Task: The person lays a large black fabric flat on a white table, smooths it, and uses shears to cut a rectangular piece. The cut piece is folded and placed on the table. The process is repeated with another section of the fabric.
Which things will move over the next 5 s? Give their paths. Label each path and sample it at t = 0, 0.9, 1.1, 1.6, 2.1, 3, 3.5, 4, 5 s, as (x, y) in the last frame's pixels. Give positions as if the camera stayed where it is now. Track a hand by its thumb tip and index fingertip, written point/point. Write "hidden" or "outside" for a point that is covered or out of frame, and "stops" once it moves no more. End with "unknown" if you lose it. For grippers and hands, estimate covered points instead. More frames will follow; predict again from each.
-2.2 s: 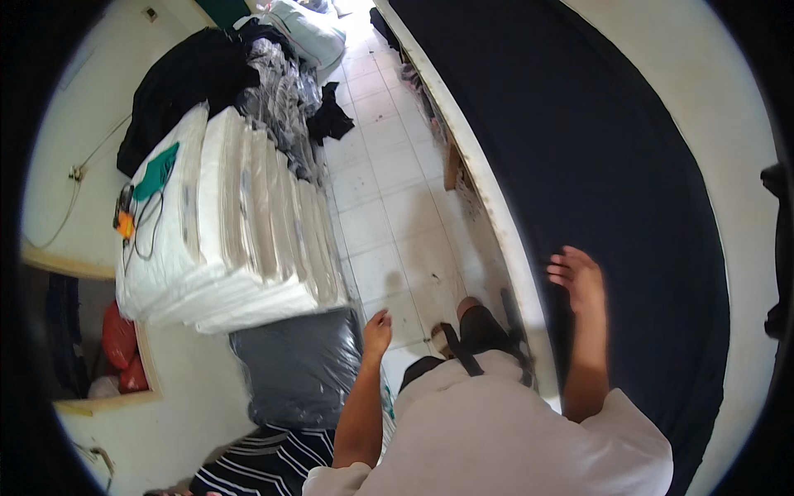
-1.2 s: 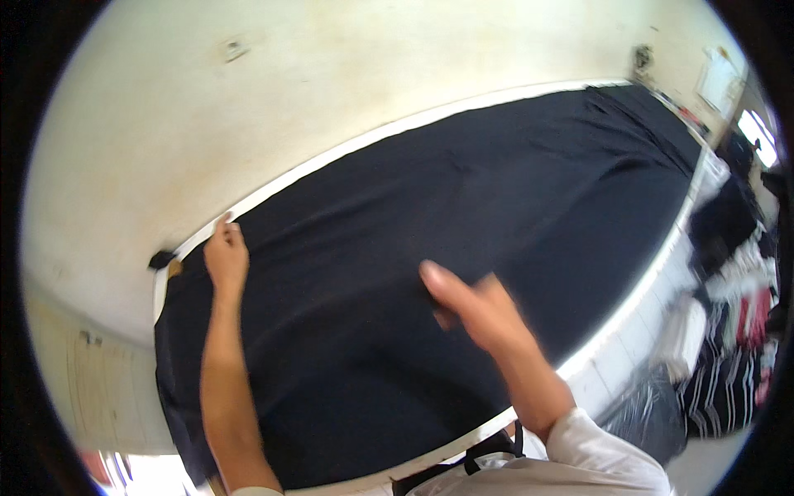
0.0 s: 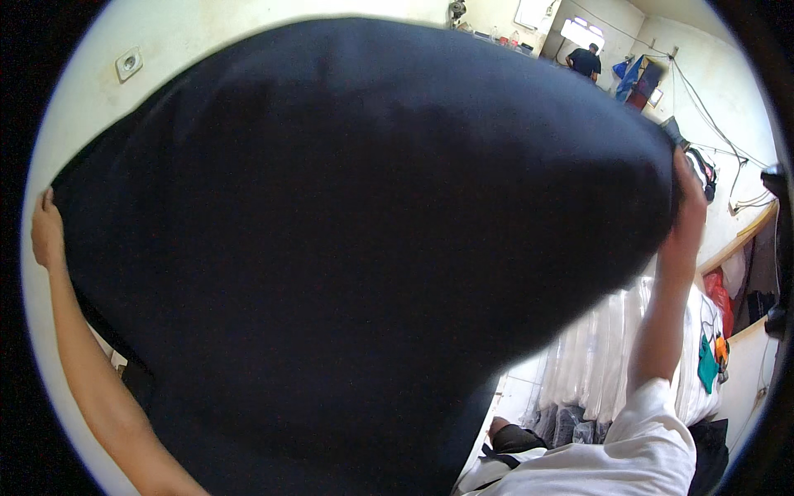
large black fabric sheet: (360, 223) (342, 275) (344, 269) (383, 253) (384, 283) (427, 271) (427, 279) (426, 234) (490, 126)
left hand: (48, 196)/(41, 196) (119, 303)/(116, 309) (134, 316)/(130, 319) (254, 347)/(243, 333) (498, 422)/(492, 406) (465, 472)/(457, 462) (463, 477)/(460, 468) (465, 363)/(448, 351) (509, 184)/(492, 176)
right hand: (678, 165)/(668, 148) (475, 426)/(471, 417) (472, 428)/(468, 423) (490, 367)/(487, 365) (480, 371)/(474, 370) (517, 217)/(513, 223) (517, 216)/(512, 221) (517, 190)/(512, 194) (530, 150)/(529, 155)

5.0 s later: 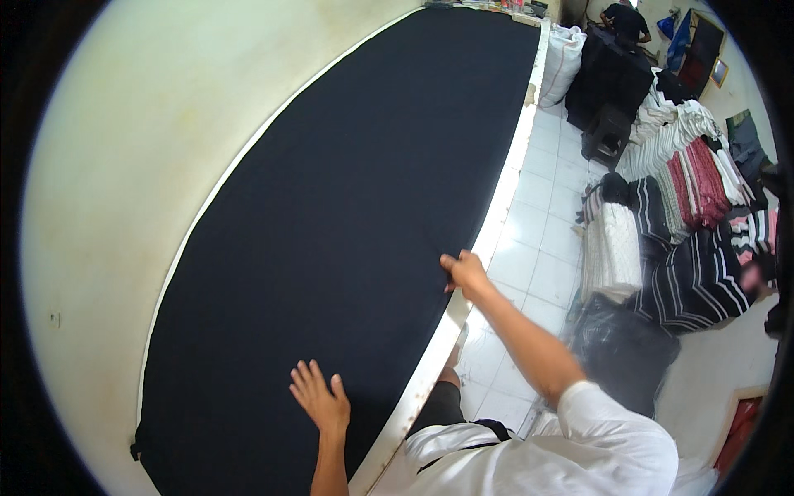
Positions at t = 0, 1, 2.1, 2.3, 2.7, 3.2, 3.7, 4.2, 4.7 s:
large black fabric sheet: (347, 236) (413, 113) (256, 337) stops
left hand: (333, 378)/(310, 363) (496, 181)/(480, 163) (522, 95)/(506, 90) (534, 95)/(520, 93) (520, 142)/(513, 151) (539, 257)/(532, 268) (500, 367)/(500, 371) (516, 428)/(526, 417) outside
right hand: (440, 256)/(444, 262) (500, 130)/(501, 141) (536, 69)/(538, 64) (515, 73)/(502, 65) (504, 89)/(488, 91) (400, 177)/(364, 173) (375, 361)/(349, 384) outside/(233, 495) outside

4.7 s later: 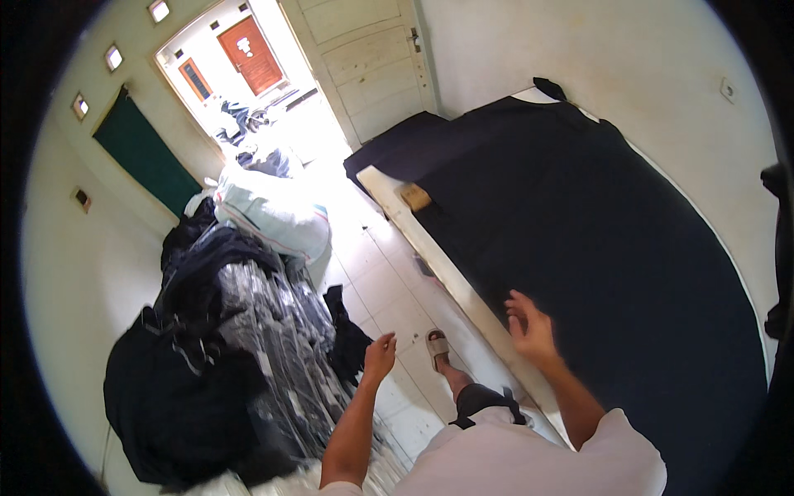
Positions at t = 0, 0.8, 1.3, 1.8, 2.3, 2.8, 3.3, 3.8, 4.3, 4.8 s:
large black fabric sheet: (595, 273) (511, 167) (498, 152) (518, 159) (510, 120) (526, 176) (527, 162) (518, 184) (522, 218) (543, 221)
left hand: (394, 339)/(393, 335) (385, 167)/(397, 161) (378, 137)/(387, 134) (509, 103)/(512, 103) (512, 58)/(514, 63) (501, 102)/(507, 98) (520, 101)/(516, 103) (494, 140)/(508, 136) (455, 156)/(469, 148) (385, 167)/(388, 167)
right hand: (512, 319)/(514, 291) (434, 215)/(452, 222) (410, 196)/(425, 199) (389, 183)/(410, 196) (372, 171)/(382, 182) (365, 186)/(363, 189) (363, 189)/(359, 203) (373, 217)/(375, 223) (405, 208)/(403, 207) (404, 201)/(407, 206)

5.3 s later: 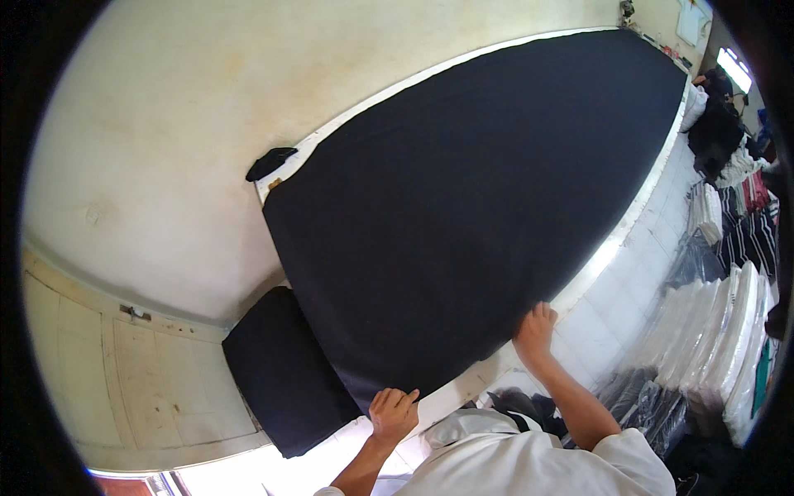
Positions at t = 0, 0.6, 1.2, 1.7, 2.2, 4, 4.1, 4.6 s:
black-handled shears: hidden (533, 254) (542, 277) (542, 277) (542, 277) (494, 369) (494, 368) (489, 358)
left hand: (413, 399)/(416, 395) (378, 291)/(361, 280) (342, 299)/(323, 295) (343, 302)/(323, 300) (345, 305)/(323, 299) (468, 361)/(463, 344) stops
right hand: (520, 322)/(525, 309) (551, 286)/(551, 271) (396, 138)/(389, 127) (330, 153)/(329, 142) (378, 104)/(381, 95) (503, 407)/(507, 405) (503, 407)/(508, 404) (493, 386)/(502, 393)

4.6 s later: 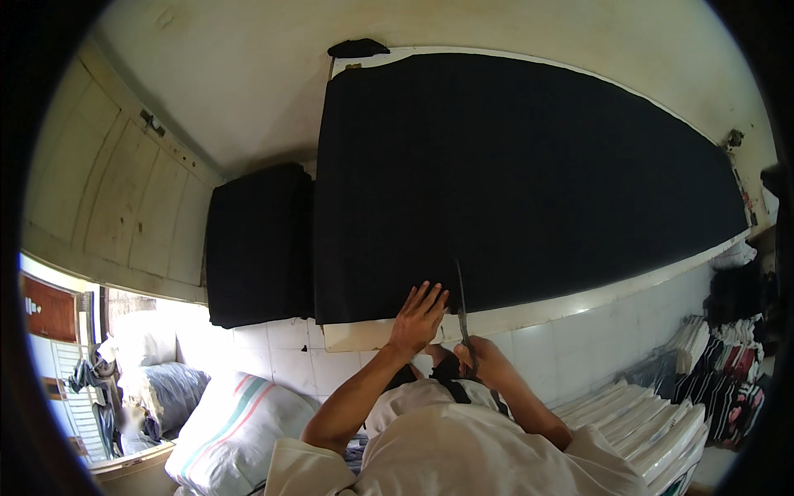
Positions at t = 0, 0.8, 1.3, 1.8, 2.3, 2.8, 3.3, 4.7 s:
large black fabric sheet: (509, 186) (502, 178) (501, 164) (502, 153) (498, 136) (507, 138) (508, 129) (511, 104)
black-handled shears: (463, 315) (459, 274) (456, 248) (448, 211) (443, 181) (440, 161) (434, 136) (425, 90)
left hand: (443, 312)/(446, 292) (423, 299)/(421, 296) (398, 292)/(394, 304) (387, 292)/(380, 307) (328, 265)/(334, 273) (314, 248)/(320, 263) (313, 248)/(318, 266) (312, 256)/(319, 273)
right hand: (455, 341)/(456, 355) (453, 295)/(456, 315) (448, 262)/(458, 287) (444, 225)/(455, 251) (439, 191)/(450, 219) (434, 169)/(447, 195) (426, 146)/(438, 171) (413, 89)/(426, 107)

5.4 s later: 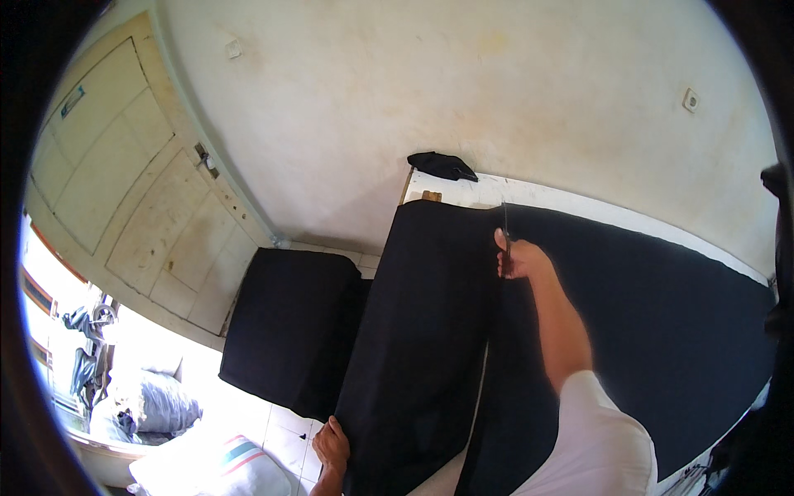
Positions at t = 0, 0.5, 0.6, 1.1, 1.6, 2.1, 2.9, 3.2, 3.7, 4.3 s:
large black fabric sheet: (608, 329) (614, 331) (632, 367) stops
long black fabric length: hidden hidden (412, 351) (414, 366) (377, 369) (398, 384) (418, 488) outside (564, 491) hidden
black-handled shears: (506, 236) (511, 220) (521, 238) (570, 464) (563, 473) (563, 473) hidden hidden hidden hidden
wooden plank: (431, 196) (431, 196) (431, 196) (431, 196) (390, 428) (521, 367) (516, 330) (516, 330) (516, 330) hidden
left hand: (331, 417)/(337, 430) (331, 419)/(336, 430) (330, 416)/(334, 425) (440, 458)/(433, 445) (363, 456)/(356, 447) (401, 478)/(402, 468) outside (322, 477)/(362, 471) (382, 434)/(385, 393) unknown
right hand: (495, 230)/(502, 251) (498, 218)/(509, 237) (506, 251)/(516, 270) (547, 490)/(559, 481) (387, 400)/(411, 395) (489, 464)/(523, 453) (526, 486)/(519, 470) unknown

